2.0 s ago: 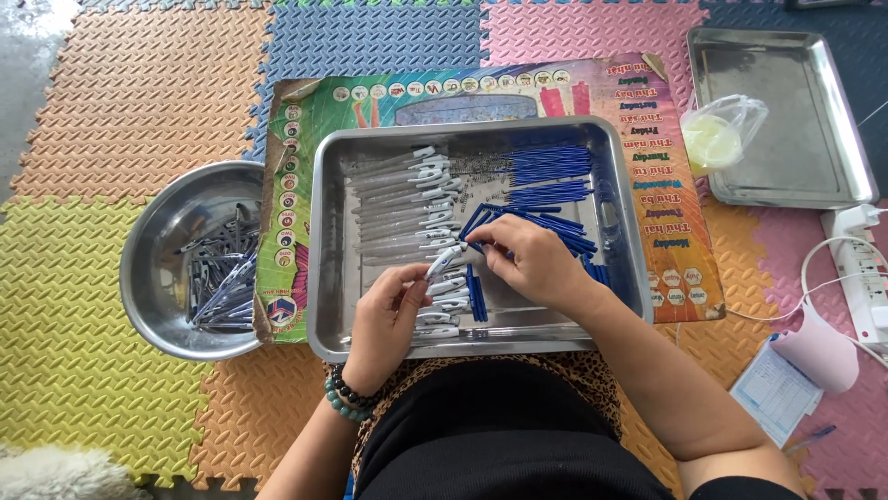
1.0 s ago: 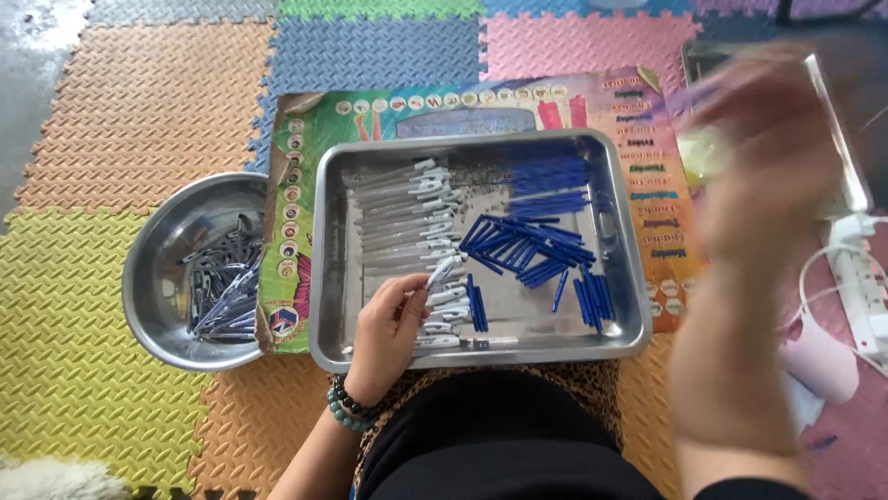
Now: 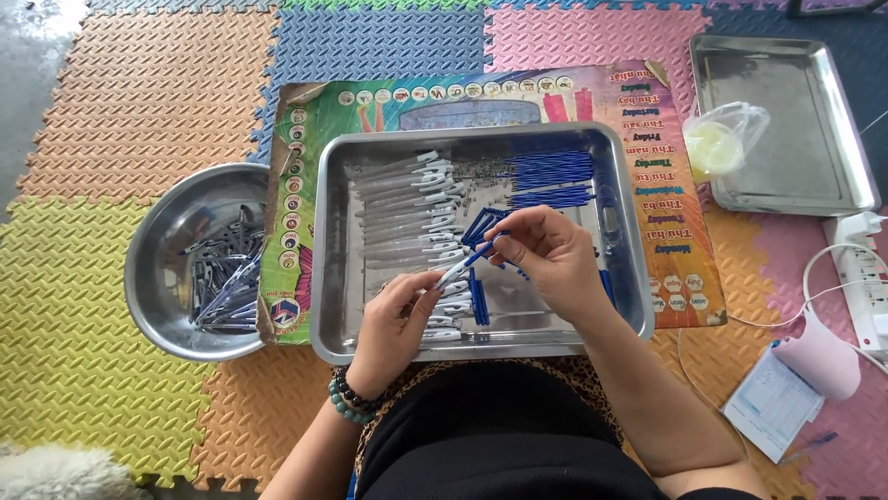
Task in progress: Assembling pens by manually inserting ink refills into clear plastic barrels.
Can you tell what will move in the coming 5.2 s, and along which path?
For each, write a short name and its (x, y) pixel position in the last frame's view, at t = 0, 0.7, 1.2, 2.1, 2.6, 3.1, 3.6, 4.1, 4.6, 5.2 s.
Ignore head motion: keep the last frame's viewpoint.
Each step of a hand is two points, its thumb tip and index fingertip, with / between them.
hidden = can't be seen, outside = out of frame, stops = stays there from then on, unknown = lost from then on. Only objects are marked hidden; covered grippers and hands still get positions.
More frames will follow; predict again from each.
clear pen barrel with white clip: (444, 279) (444, 277) (446, 275) (443, 275) (444, 274) (453, 282) (458, 285) stops
blue pen plunger tube: (481, 250) (485, 248) (483, 247) (480, 246) (480, 248) (486, 266) (490, 273) hidden hidden hidden
left hand: (437, 288)/(445, 272) (434, 286)/(442, 270) (437, 286)/(443, 268) (434, 285)/(441, 268) (435, 285)/(441, 268) (442, 291)/(452, 279) (448, 297)/(455, 283) stops
right hand: (500, 239)/(499, 228) (504, 240)/(503, 226) (499, 242)/(501, 227) (503, 236)/(503, 223) (496, 242)/(492, 230) (497, 266)/(485, 261) (497, 275)/(490, 268) stops

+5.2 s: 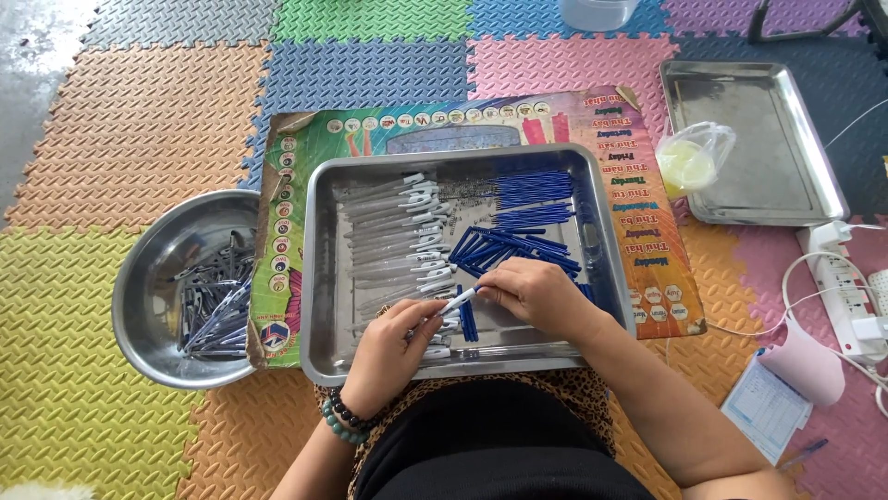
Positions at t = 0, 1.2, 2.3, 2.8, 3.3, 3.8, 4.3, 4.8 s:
clear pen barrel with white clip: (450, 306) (235, 258) hidden hidden hidden hidden hidden hidden
clear pen barrel with white clip: hidden hidden (400, 273) (454, 293) (435, 289) stops
left hand: (440, 319)/(447, 304) (232, 275)/(227, 264) (392, 288)/(391, 273) (449, 310)/(449, 299) (434, 310)/(430, 295) (431, 307)/(428, 289) stops
right hand: (484, 294)/(476, 284) (495, 219)/(498, 217) (522, 267)/(512, 252) (485, 279)/(488, 262) (538, 239)/(531, 231) (545, 246)/(550, 243) (548, 251)/(558, 248) (533, 248)/(528, 246)

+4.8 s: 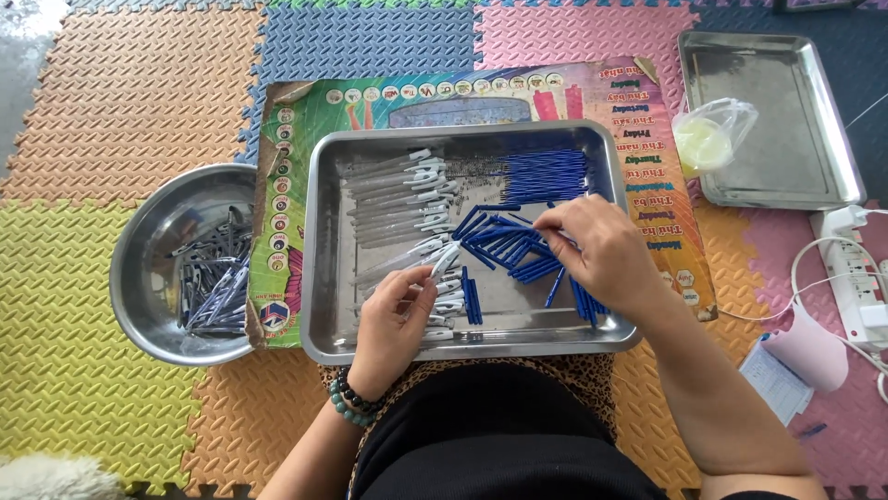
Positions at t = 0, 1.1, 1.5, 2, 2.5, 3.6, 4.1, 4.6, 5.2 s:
clear pen barrel with white clip: (438, 268) (432, 268) (439, 272) (444, 278) (440, 273) (456, 281) (458, 281) stops
blue pen plunger tube: hidden hidden (474, 248) (479, 244) (480, 248) (491, 270) hidden hidden hidden
left hand: (433, 286)/(434, 267) (430, 285)/(431, 266) (434, 289)/(436, 269) (439, 290)/(442, 271) (435, 285)/(440, 268) (445, 294)/(451, 281) stops
right hand: (543, 228)/(537, 225) (494, 244)/(496, 238) (486, 258)/(490, 250) (482, 236)/(485, 200) (495, 242)/(499, 229) (496, 272)/(491, 271) (495, 271)/(489, 272) (505, 289)/(494, 283) (500, 279)/(498, 273)

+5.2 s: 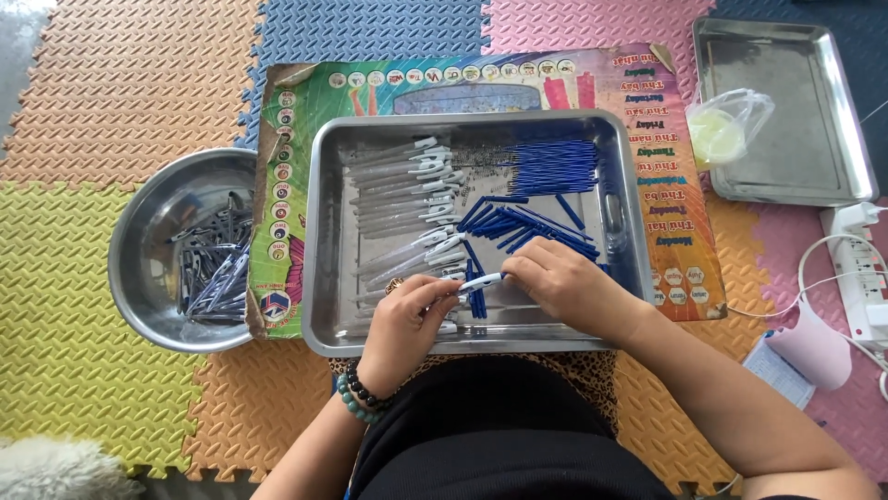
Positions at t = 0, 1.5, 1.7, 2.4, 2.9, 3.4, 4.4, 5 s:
clear pen barrel with white clip: (470, 285) (207, 326) stops
clear pen barrel with white clip: hidden (423, 259) (443, 266) (466, 270) (454, 261) (459, 263) (473, 270) (461, 262)
blue ink refill: hidden hidden hidden hidden hidden hidden (508, 241) (459, 266)
left hand: (457, 296)/(463, 284) (407, 276)/(414, 263) (429, 284)/(435, 272) (452, 295)/(459, 277) (444, 291)/(449, 271) (448, 292)/(453, 273) (454, 294)/(464, 276) (446, 291)/(455, 271)
right hand: (508, 278)/(506, 272) (509, 212)/(503, 204) (513, 230)/(511, 211) (523, 234)/(514, 227) (556, 211)/(563, 209) (556, 226)/(568, 225) (537, 200)/(518, 207) (527, 220)/(532, 215)

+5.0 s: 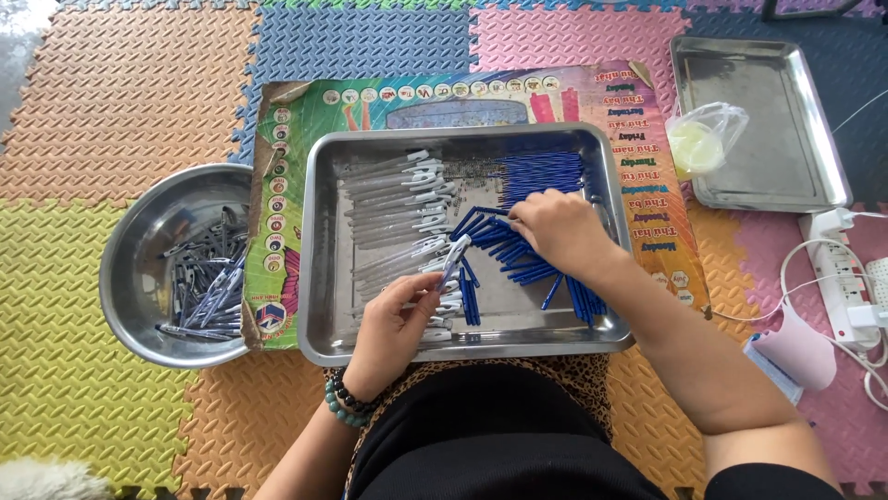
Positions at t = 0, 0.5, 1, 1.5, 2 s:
clear pen barrel with white clip: (450, 264) (449, 265) (460, 270) (460, 270) (465, 275)
blue pen plunger tube: (499, 214) (489, 230) (495, 240) (500, 241) (502, 256)
right hand: (514, 222)/(519, 217) (507, 227)/(498, 225) (505, 227)/(505, 221) (514, 233)/(504, 220) (510, 251)/(503, 249)

